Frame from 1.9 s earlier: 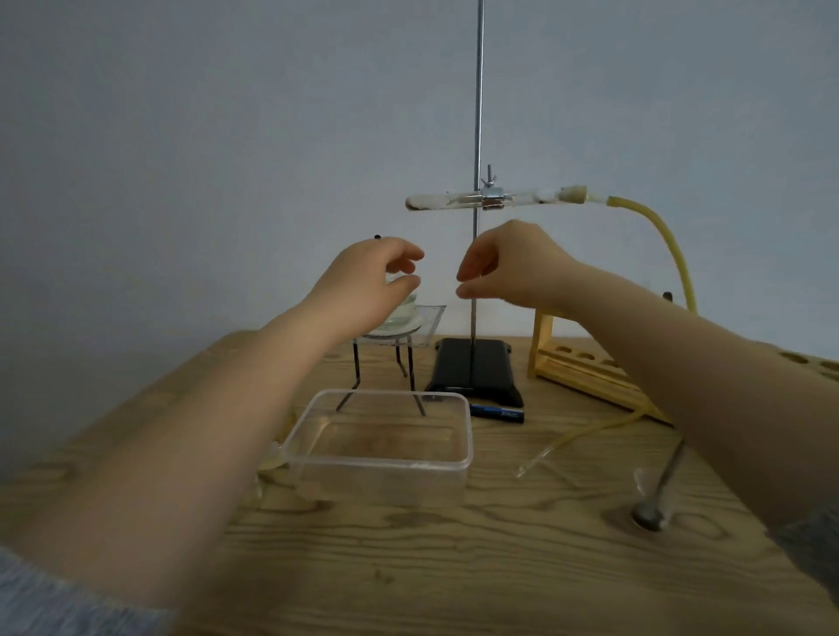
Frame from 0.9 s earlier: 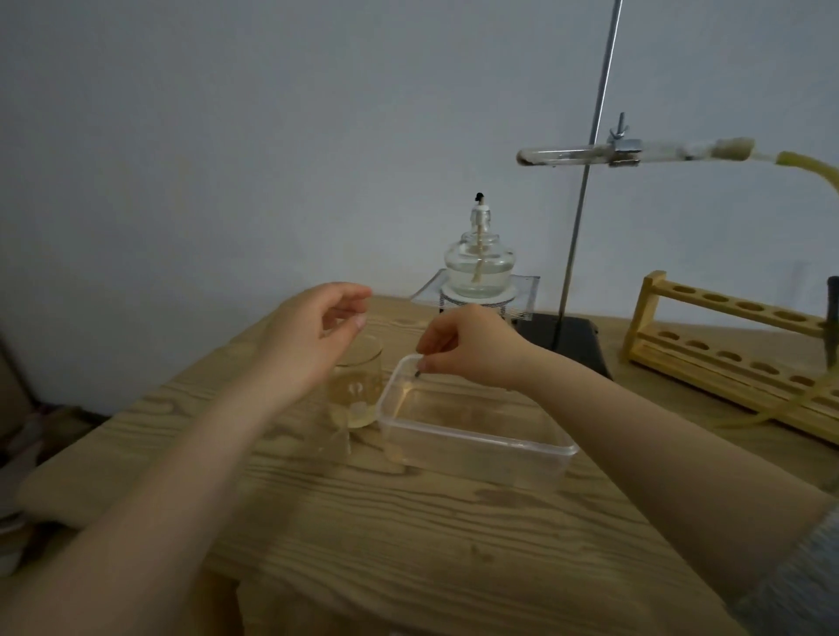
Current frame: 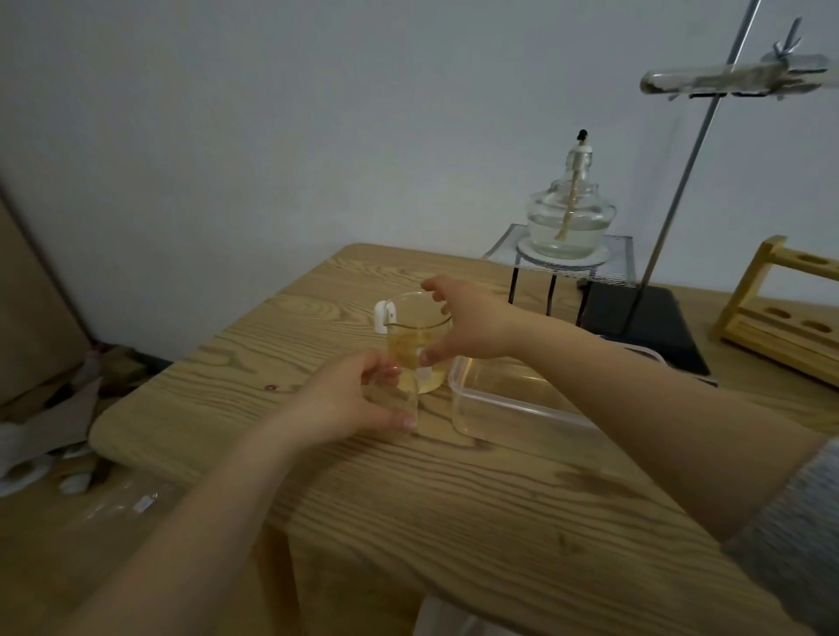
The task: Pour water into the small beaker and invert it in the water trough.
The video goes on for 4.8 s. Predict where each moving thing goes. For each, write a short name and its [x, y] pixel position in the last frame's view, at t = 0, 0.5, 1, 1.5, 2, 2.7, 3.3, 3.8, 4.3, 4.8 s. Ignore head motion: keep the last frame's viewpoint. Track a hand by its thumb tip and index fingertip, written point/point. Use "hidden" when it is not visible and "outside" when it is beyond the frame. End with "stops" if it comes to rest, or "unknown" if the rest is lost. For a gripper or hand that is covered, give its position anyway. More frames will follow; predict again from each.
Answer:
large glass beaker: [419, 338] [421, 337] [419, 317] [411, 303] [409, 312] [404, 295] [404, 294] [403, 299] stops
small glass beaker: [392, 400] [392, 386] [378, 385] [375, 375] [376, 377] [378, 372] [381, 370] stops
left hand: [417, 426]/[406, 366] [419, 402]/[406, 348] [403, 399]/[378, 349] [395, 385]/[376, 343] [398, 384]/[379, 343] [402, 379]/[377, 339] [403, 376]/[382, 336] stops
right hand: [417, 359]/[421, 277] [425, 353]/[437, 270] [409, 343]/[423, 279] [427, 344]/[400, 273] [425, 343]/[388, 276] [425, 329]/[386, 261] [430, 325]/[388, 260] [432, 329]/[387, 265] stops

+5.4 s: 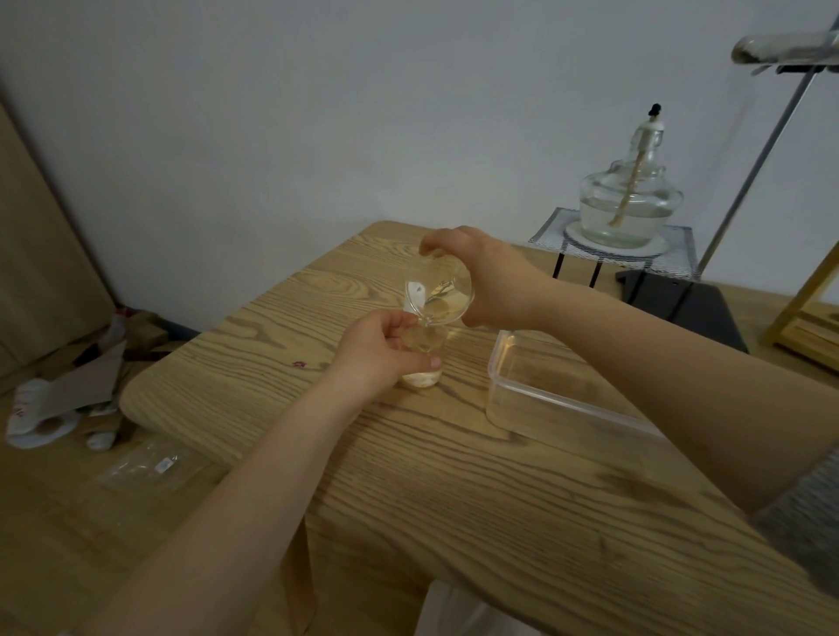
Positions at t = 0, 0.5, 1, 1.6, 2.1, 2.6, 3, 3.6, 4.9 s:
large glass beaker: [443, 288] [444, 290] [455, 280] [463, 314] [495, 302] stops
small glass beaker: [419, 354] [421, 354] [421, 352] [426, 349] [453, 326] [530, 327] [567, 336] [570, 344] [572, 351]
left hand: [442, 363]/[418, 320] [442, 364]/[417, 321] [443, 362]/[417, 317] [448, 362]/[424, 314] [472, 342]/[450, 290] [560, 343]/[532, 289] [594, 353]/[568, 300] [593, 361]/[578, 309] [597, 368]/[572, 306]
right hand: [469, 315]/[422, 253] [469, 318]/[421, 254] [450, 310]/[451, 234] [447, 331]/[467, 264] [497, 322]/[506, 257] [608, 397]/[600, 386] [611, 403]/[599, 403] [603, 408]/[598, 400] [629, 338]/[611, 329]

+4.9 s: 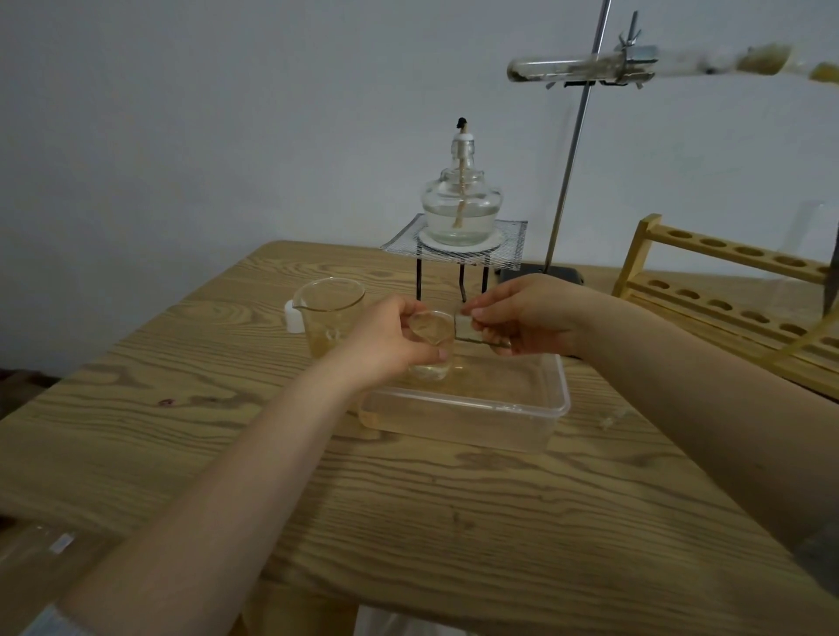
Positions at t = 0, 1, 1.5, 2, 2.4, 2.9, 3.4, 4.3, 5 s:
small glass beaker: [430, 345] [431, 349] [432, 351] [433, 355] [434, 357] [439, 352] [437, 347] [449, 364] [456, 373]
square glass cover plate: [480, 328] [452, 332] [438, 328] [429, 324] [431, 327] [427, 321] [418, 345] hidden hidden
left hand: [449, 357]/[428, 303] [455, 360]/[436, 309] [457, 361]/[438, 296] [458, 356]/[431, 303] [456, 355]/[430, 304] [464, 343]/[432, 307] [446, 305]/[437, 335] [450, 347]/[460, 356] [458, 361]/[451, 378]
right hand: [473, 325]/[459, 319] [436, 321]/[437, 325] [423, 319]/[439, 324] [433, 307]/[430, 316] [451, 342]/[424, 319] [442, 376]/[417, 311] [433, 366]/[438, 342] [447, 361]/[436, 369] [460, 382]/[456, 381]

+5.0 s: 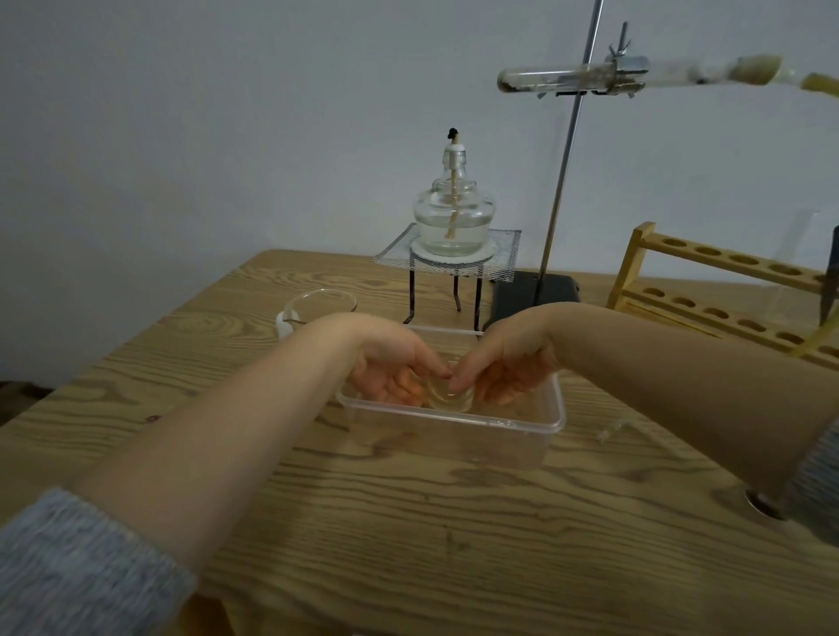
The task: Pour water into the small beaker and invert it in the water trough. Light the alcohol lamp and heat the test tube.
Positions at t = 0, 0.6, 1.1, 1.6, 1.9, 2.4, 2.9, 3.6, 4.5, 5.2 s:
left hand: [452, 374]/[445, 391] [452, 383]/[443, 386] [444, 381]/[427, 385] [446, 382]/[432, 385] [457, 381]/[436, 391] [461, 379]/[439, 380] [459, 372]/[441, 371] [444, 353]/[459, 344] [466, 359]/[488, 338] [526, 308]/[532, 291]
right hand: [454, 396]/[450, 394] [447, 392]/[465, 401] [439, 392]/[457, 398] [444, 395]/[445, 394] [450, 406]/[443, 397] [447, 407]/[441, 395] [466, 412]/[445, 384] [474, 369]/[476, 359] [493, 377]/[480, 355] [601, 330]/[596, 332]

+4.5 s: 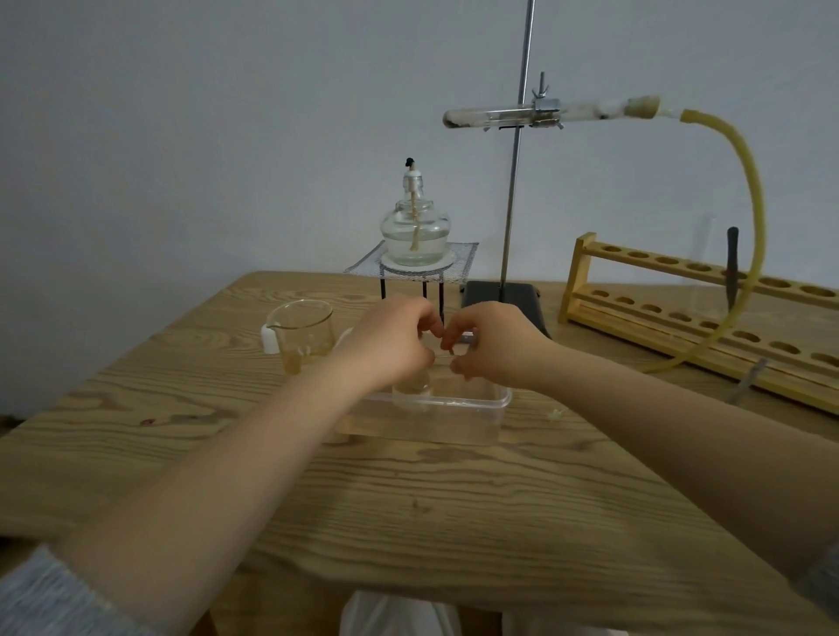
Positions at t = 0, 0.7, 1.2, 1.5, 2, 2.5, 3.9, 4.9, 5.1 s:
blue and black lighter: hidden [530, 355] [513, 353] [518, 357] [526, 339] [508, 281] [486, 256] [450, 188] [443, 186]
left hand: [426, 350]/[445, 332] [475, 304]/[480, 290] [473, 283]/[481, 270] [471, 280]/[480, 267] [460, 273]/[469, 261] [421, 281]/[412, 258] [370, 263]/[357, 259] [428, 236]/[394, 197] [427, 237]/[396, 202]
right hand: [451, 365]/[440, 347] [547, 323]/[544, 326] [525, 355]/[521, 353] [524, 363]/[526, 358] [523, 349]/[522, 345] [488, 290]/[491, 293] [464, 266]/[469, 273] [437, 174]/[442, 200] [431, 173]/[434, 198]

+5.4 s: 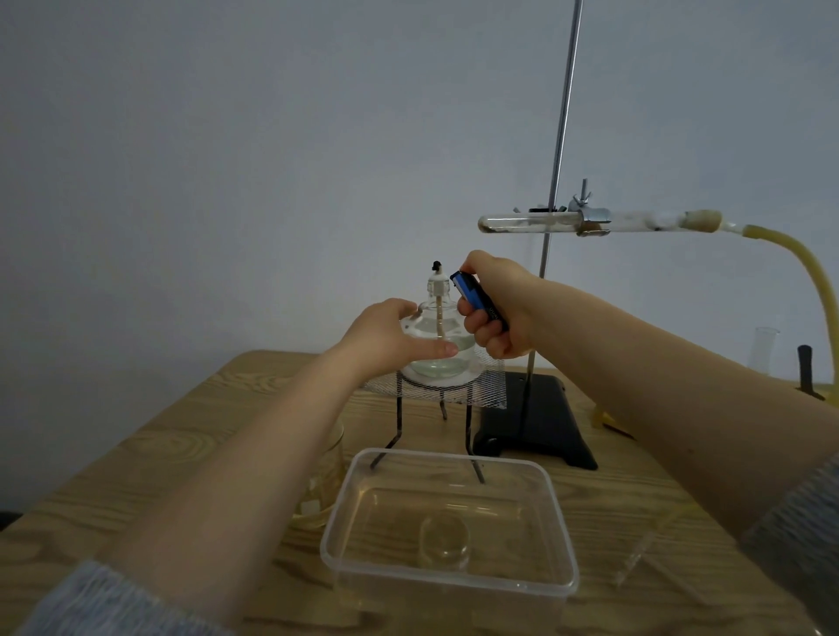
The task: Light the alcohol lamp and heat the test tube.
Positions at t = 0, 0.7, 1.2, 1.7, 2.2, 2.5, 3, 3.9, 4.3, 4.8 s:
blue and black lighter: [477, 299] [473, 292] [468, 294] [470, 296] [463, 292] stops
right hand: [460, 280]/[464, 308] [453, 271]/[458, 302] [453, 279]/[455, 303] stops

